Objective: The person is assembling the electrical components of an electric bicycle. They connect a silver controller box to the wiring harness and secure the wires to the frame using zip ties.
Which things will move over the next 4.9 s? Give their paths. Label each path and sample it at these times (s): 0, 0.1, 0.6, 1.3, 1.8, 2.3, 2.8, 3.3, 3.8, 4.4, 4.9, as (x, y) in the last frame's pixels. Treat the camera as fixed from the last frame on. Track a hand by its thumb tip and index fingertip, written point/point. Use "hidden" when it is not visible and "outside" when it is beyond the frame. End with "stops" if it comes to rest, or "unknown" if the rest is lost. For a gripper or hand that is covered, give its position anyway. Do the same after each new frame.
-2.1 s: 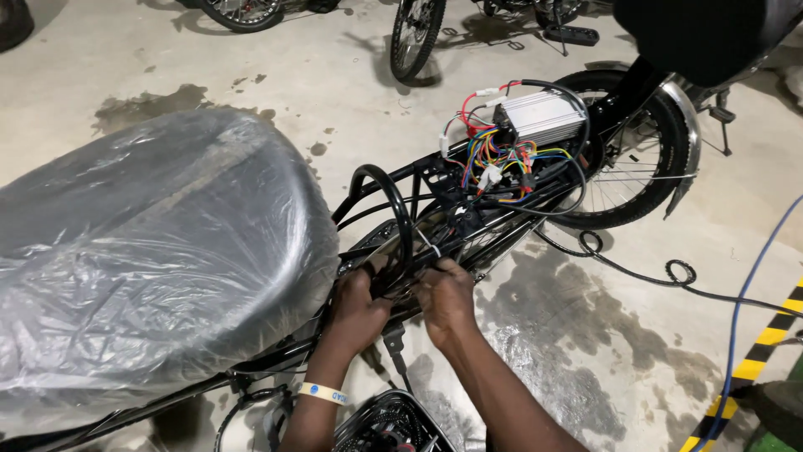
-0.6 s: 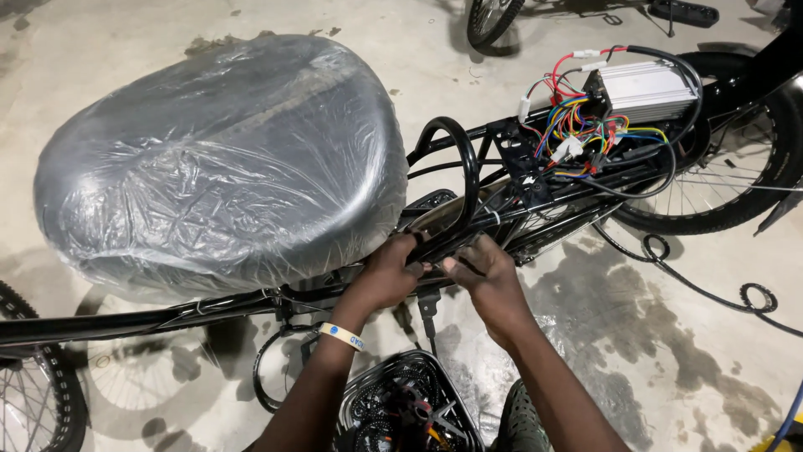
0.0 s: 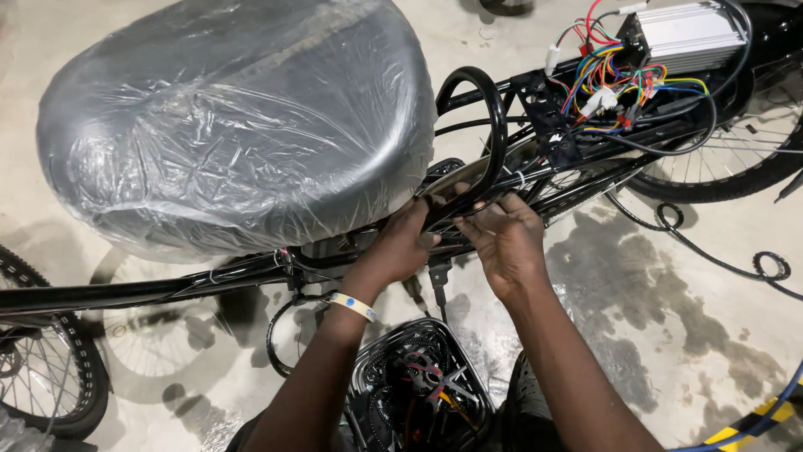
thin black cable with small connector: (462, 216) (460, 217) (450, 229) (458, 221) (483, 223) (491, 236) (498, 224) (485, 214) stops
left hand: (443, 242)/(437, 196) (436, 231)/(430, 195) (417, 253)/(423, 203) (398, 229)/(397, 245) (405, 241)/(409, 242) (403, 239)/(414, 240) (438, 243)/(411, 199) (440, 230)/(425, 192) (441, 231)/(428, 195) stops
right hand: (476, 211)/(479, 192) (475, 209)/(478, 187) (448, 222)/(463, 195) (451, 216)/(462, 196) (462, 217)/(469, 206) (471, 217)/(476, 222) (496, 208)/(499, 211) (495, 206)/(497, 200) stops

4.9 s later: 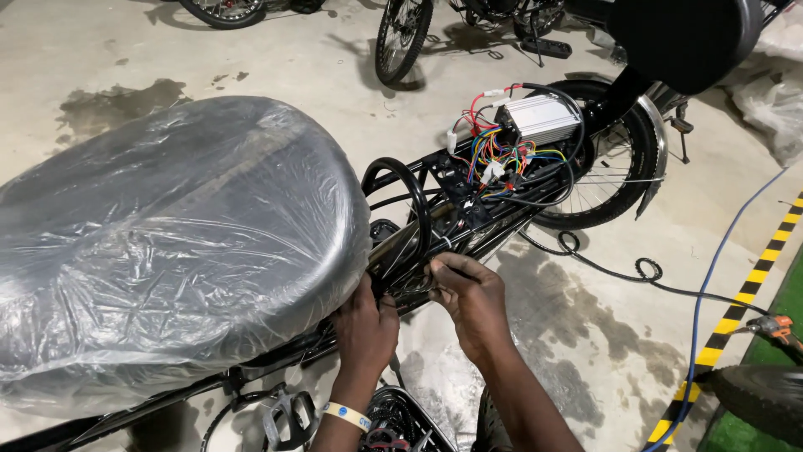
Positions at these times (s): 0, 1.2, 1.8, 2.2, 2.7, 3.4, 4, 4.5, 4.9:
thin black cable with small connector: (424, 271) (435, 277) (433, 283) (431, 282) (420, 286) (405, 285) (408, 283) stops
left hand: (388, 302)/(365, 267) (386, 299)/(363, 264) (385, 297)/(364, 265) (387, 294)/(362, 261) (398, 278)/(363, 248) (395, 289)/(383, 267) (393, 287)/(384, 270) stops
right hand: (431, 267)/(432, 262) (445, 256)/(458, 249) (448, 251)/(458, 252) (448, 249)/(454, 249) (466, 247)/(455, 250) (457, 250)/(449, 256) (452, 255)/(450, 254) (455, 251)/(452, 253) (454, 247)/(450, 250)

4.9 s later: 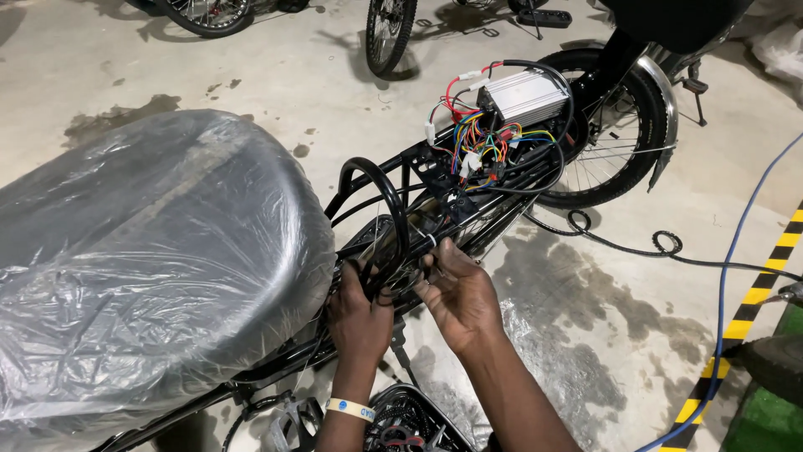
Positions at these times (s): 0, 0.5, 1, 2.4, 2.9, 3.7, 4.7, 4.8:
thin black cable with small connector: (401, 279) (411, 271) (416, 266) (419, 263) (414, 263) (419, 262) (433, 238) (434, 236)
left hand: (381, 283)/(371, 274) (379, 289)/(373, 274) (384, 295)/(368, 270) (389, 290)/(347, 262) (388, 293)/(376, 275) (398, 280)/(351, 240) (439, 218)/(442, 214) (440, 218)/(439, 211)
right hand: (442, 241)/(439, 244) (455, 242)/(453, 241) (454, 245)/(460, 239) (450, 237)/(451, 235) (442, 245)/(444, 245) (447, 250)/(451, 238) (433, 256)/(448, 254) (435, 256)/(449, 256)

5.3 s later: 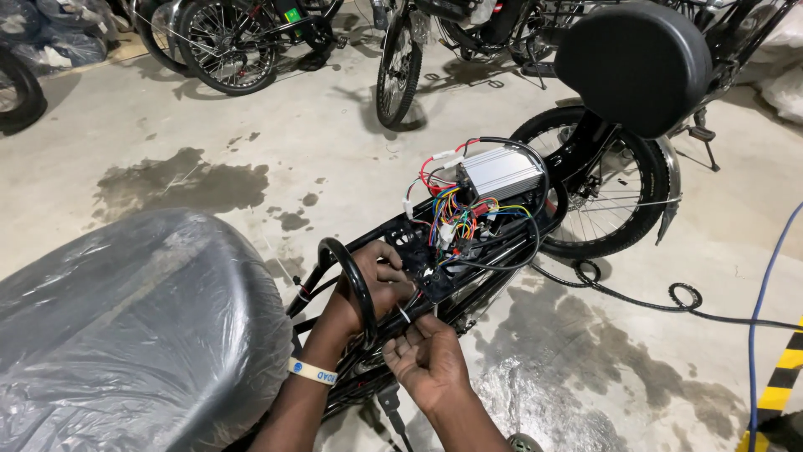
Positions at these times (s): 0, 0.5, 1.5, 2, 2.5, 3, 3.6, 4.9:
thin black cable with small connector: (409, 304) (407, 302) (370, 269) (363, 268) (382, 279) (408, 281) (409, 279) (408, 292)
left hand: (409, 288)/(399, 268) (401, 290)/(398, 275) (367, 308)/(390, 307) (342, 270)/(348, 248) (370, 273)/(377, 270) (403, 265)/(410, 267) (390, 253)/(404, 255) (403, 268)/(406, 261)
right hand: (415, 319)/(415, 311) (417, 319)/(415, 315) (461, 299)/(461, 296) (454, 296)/(456, 295) (456, 294)/(456, 293) (458, 292)/(465, 287) (467, 289)/(477, 284) (474, 282)/(486, 276)

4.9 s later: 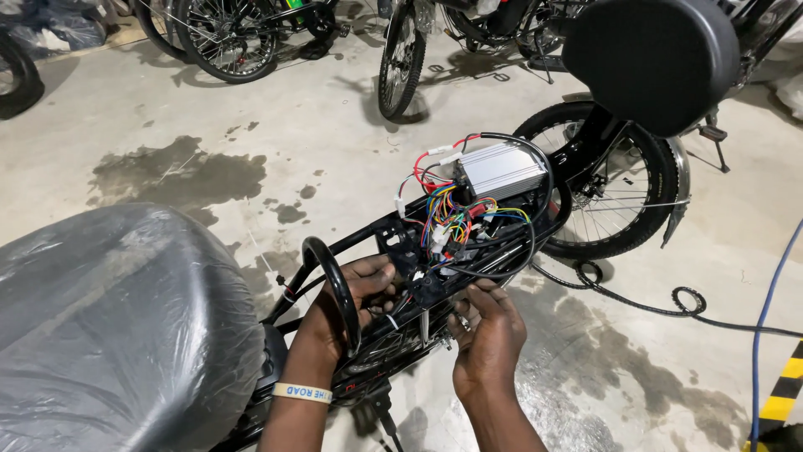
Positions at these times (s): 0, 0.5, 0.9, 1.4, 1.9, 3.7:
left hand: (394, 274)/(398, 266) (391, 269)/(395, 262) (397, 276)/(399, 285) (385, 270)/(400, 275) (383, 275)/(397, 277) unknown
right hand: (469, 291)/(481, 285) (470, 292)/(483, 285) (474, 292)/(485, 285) (520, 258)/(527, 259) (442, 247)/(414, 221) (398, 223)/(444, 227)

